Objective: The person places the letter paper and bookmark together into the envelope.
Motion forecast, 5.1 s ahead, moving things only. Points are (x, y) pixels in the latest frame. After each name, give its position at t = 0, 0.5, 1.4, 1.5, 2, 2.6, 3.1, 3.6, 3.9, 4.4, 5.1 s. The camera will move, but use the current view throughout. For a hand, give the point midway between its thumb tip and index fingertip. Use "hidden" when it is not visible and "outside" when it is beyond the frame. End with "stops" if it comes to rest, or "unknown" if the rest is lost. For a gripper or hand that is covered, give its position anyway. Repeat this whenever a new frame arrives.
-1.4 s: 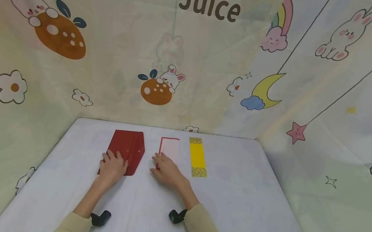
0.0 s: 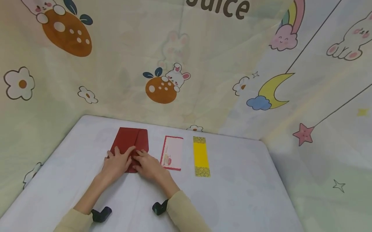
red-bordered letter paper: (171, 153) (171, 153) (171, 153) (171, 153) (171, 153) (171, 153) (171, 152) (172, 154) (172, 154) (168, 152) (151, 148)
left hand: (132, 155) (131, 158) (131, 165) stops
right hand: (133, 163) (134, 163) (134, 163) (135, 164) (156, 160) (182, 152) (180, 153) (182, 152) (183, 153) (179, 151) (163, 147)

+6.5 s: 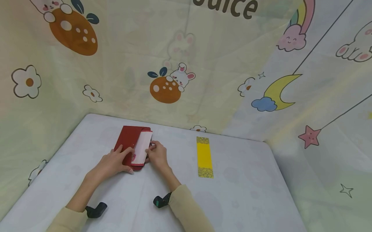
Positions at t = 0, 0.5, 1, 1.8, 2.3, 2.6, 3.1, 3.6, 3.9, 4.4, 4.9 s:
right hand: (148, 147) (142, 147) (139, 146) (137, 146) (142, 148) (152, 151) (175, 157) (195, 159) (204, 158) (206, 161) (210, 159)

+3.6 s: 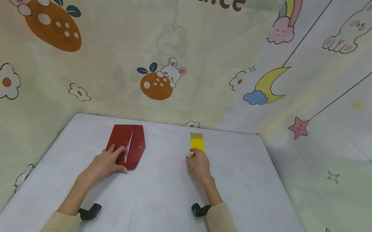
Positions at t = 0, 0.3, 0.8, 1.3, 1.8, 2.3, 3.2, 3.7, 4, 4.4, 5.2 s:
yellow bookmark: (198, 147) (198, 147) (198, 151) (199, 152) (199, 153) (198, 154) (189, 154) (179, 152) (173, 150) (164, 149) (149, 148)
right hand: (189, 155) (198, 154) (200, 157) (204, 155) (206, 155) (208, 156) (198, 155) (187, 152) (181, 151) (172, 149) (157, 148)

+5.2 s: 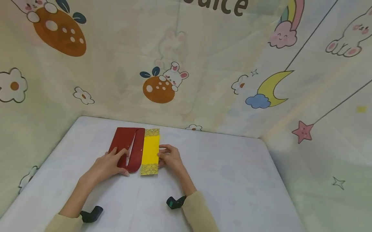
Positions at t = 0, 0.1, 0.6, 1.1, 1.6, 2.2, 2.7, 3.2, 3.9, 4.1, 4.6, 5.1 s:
yellow bookmark: (151, 151) (149, 151) (144, 149) (139, 149) (137, 149) (136, 149) (134, 149) (133, 149) (129, 154) (128, 154) hidden hidden
right hand: (158, 151) (157, 151) (152, 149) (147, 150) (143, 150) (140, 152) (137, 151) (134, 151) (131, 151) (130, 151) (135, 150) (130, 153)

